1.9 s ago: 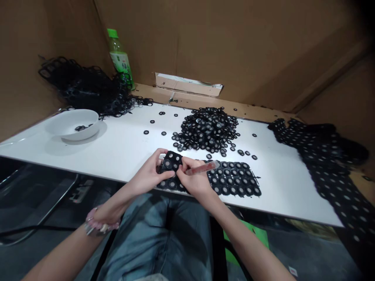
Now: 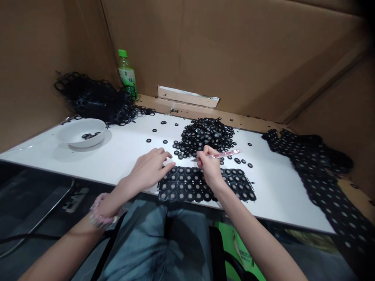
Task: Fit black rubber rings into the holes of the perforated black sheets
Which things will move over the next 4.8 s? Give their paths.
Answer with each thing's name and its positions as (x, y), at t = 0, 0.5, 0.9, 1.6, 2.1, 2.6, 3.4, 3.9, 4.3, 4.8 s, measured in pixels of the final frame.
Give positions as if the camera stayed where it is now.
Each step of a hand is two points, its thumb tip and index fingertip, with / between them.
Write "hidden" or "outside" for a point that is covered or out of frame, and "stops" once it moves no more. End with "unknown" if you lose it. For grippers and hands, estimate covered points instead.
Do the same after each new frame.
pink pen-shaped craft knife: (218, 155) (211, 160) (208, 161) (210, 164) (207, 167) (214, 159) (210, 169) (206, 170) (210, 167) (208, 170)
left hand: (175, 166)/(172, 163) (183, 170)/(181, 169) (183, 169)/(182, 173) (182, 178)/(171, 181) (181, 177)/(177, 178) (187, 159)/(187, 169) (178, 182)/(181, 166) (178, 181)/(179, 167) (179, 167)/(179, 162) (176, 196)/(175, 190)
right hand: (196, 156)/(206, 161) (191, 161)/(198, 165) (191, 163)/(196, 166) (190, 167)/(198, 171) (187, 170)/(195, 175) (198, 156)/(206, 161) (189, 169)/(197, 174) (186, 174)/(193, 178) (189, 168)/(197, 172) (187, 172)/(195, 177)

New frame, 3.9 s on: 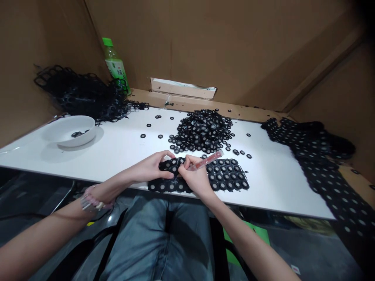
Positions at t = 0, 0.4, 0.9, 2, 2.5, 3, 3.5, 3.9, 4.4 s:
pink pen-shaped craft knife: (203, 162) (207, 159) (205, 162) (205, 168) (200, 169) (209, 151) (205, 149) (202, 151) (209, 150)
left hand: (174, 175)/(175, 161) (174, 160)/(175, 155) (171, 191)/(171, 184) (171, 179)/(170, 166) (168, 180)/(166, 171) (180, 161)/(177, 156) (179, 158)/(176, 161) (179, 158)/(177, 163) (182, 161)/(176, 165)
right hand: (182, 167)/(189, 172) (185, 161)/(193, 165) (183, 165)/(191, 170) (182, 171)/(189, 175) (177, 174)/(186, 178) (193, 138)/(196, 149) (185, 147)/(193, 153) (185, 153)/(191, 156) (189, 147)/(196, 153)

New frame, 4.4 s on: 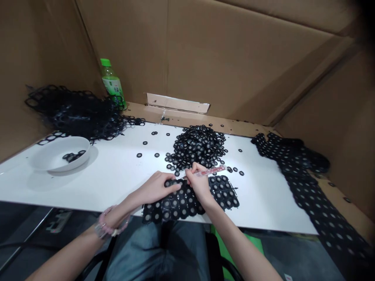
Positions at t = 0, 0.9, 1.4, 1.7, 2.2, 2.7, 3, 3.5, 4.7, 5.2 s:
black perforated rubber sheet: (190, 197) (189, 193) (189, 192) (190, 194) (189, 194) (191, 193) (190, 189) (192, 186) (189, 185) (186, 185)
pink pen-shaped craft knife: (205, 173) (203, 178) (199, 182) (207, 179) (206, 186) (201, 192) (208, 181) (206, 181) (197, 183) (189, 191)
left hand: (180, 185)/(174, 188) (176, 186)/(164, 190) (176, 184)/(172, 189) (177, 186)/(178, 188) (175, 198)/(177, 184) (176, 198)/(177, 185) (174, 180)/(174, 173) (157, 190)/(162, 189) (166, 194)/(165, 193) (168, 190)/(165, 180)
right hand: (186, 170)/(193, 176) (183, 177)/(190, 184) (182, 178)/(189, 185) (187, 174)/(195, 182) (185, 187)/(193, 193) (183, 190)/(190, 197) (187, 180)/(195, 186) (187, 174)/(194, 181) (179, 186)/(186, 189) (175, 189)/(181, 193)

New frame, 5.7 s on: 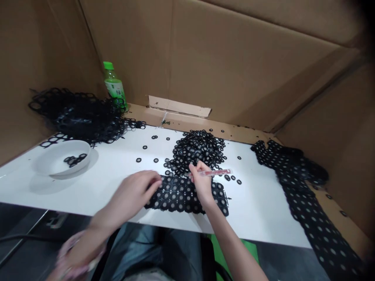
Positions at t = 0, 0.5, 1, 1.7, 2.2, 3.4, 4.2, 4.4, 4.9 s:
black perforated rubber sheet: (185, 195) (182, 196) (175, 205) (171, 208) (172, 208) (172, 209) (172, 205) stops
pink pen-shaped craft knife: (209, 173) (206, 178) (199, 177) (186, 183) (199, 184) (194, 186) (192, 194) (191, 194) (188, 200)
left hand: (158, 185)/(158, 188) (174, 182)/(175, 182) (166, 189)/(162, 193) (164, 189)/(163, 193) (165, 196)/(164, 193) (164, 200)/(165, 191) (161, 204)/(166, 186) (161, 205)/(165, 186) (161, 203)/(164, 189)
right hand: (191, 166)/(198, 176) (192, 167)/(195, 179) (180, 171)/(187, 182) (168, 183)/(176, 190) (177, 182)/(185, 189) (175, 189)/(182, 194) (174, 194)/(181, 201) (174, 195)/(180, 201) (170, 197)/(177, 205)

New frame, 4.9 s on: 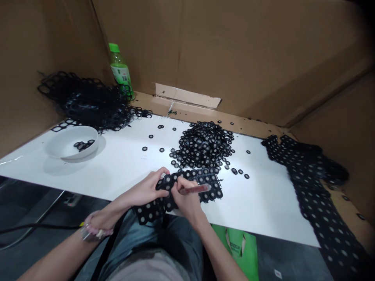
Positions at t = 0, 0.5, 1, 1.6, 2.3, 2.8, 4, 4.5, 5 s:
black perforated rubber sheet: (178, 192) (176, 183) (172, 182) (171, 184) (176, 180) (180, 181) (178, 181) (174, 184) (173, 185)
pink pen-shaped craft knife: (194, 190) (203, 178) (201, 178) (202, 180) (196, 181) (205, 185) (184, 187) (202, 183) (208, 174)
left hand: (166, 191)/(170, 177) (169, 179)/(173, 166) (149, 209)/(158, 203) (151, 218)/(165, 197) (166, 182)/(153, 169) (164, 186)/(160, 170) (163, 185)/(153, 175) (165, 170)/(165, 169) (172, 173)/(170, 176)
right hand: (176, 185)/(183, 193) (184, 171)/(192, 179) (180, 171)/(188, 181) (180, 171)/(188, 181) (177, 170)/(183, 183) (188, 169)/(187, 183) (170, 183)/(175, 191) (182, 174)/(190, 185) (189, 163)/(196, 175)

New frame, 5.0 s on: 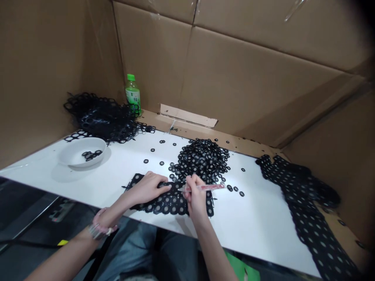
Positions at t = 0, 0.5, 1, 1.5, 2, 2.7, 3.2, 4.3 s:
black perforated rubber sheet: (171, 197) (166, 205) (166, 205) (164, 205) (163, 204) (164, 205) (165, 209) (164, 209)
pink pen-shaped craft knife: (203, 188) (189, 182) (183, 185) (192, 183) (189, 190) (189, 190) (193, 190) (189, 200)
left hand: (171, 186)/(168, 188) (160, 187)/(159, 193) (161, 186)/(160, 193) (162, 197)/(148, 199) (161, 195)/(148, 199) (162, 195)/(157, 199) (156, 207)/(154, 196) (159, 206)/(157, 195)
right hand: (187, 176)/(192, 188) (170, 179)/(176, 185) (168, 182)/(173, 188) (174, 178)/(180, 185) (170, 187)/(177, 195) (169, 187)/(176, 195) (172, 186)/(180, 194) (169, 198)/(176, 206)

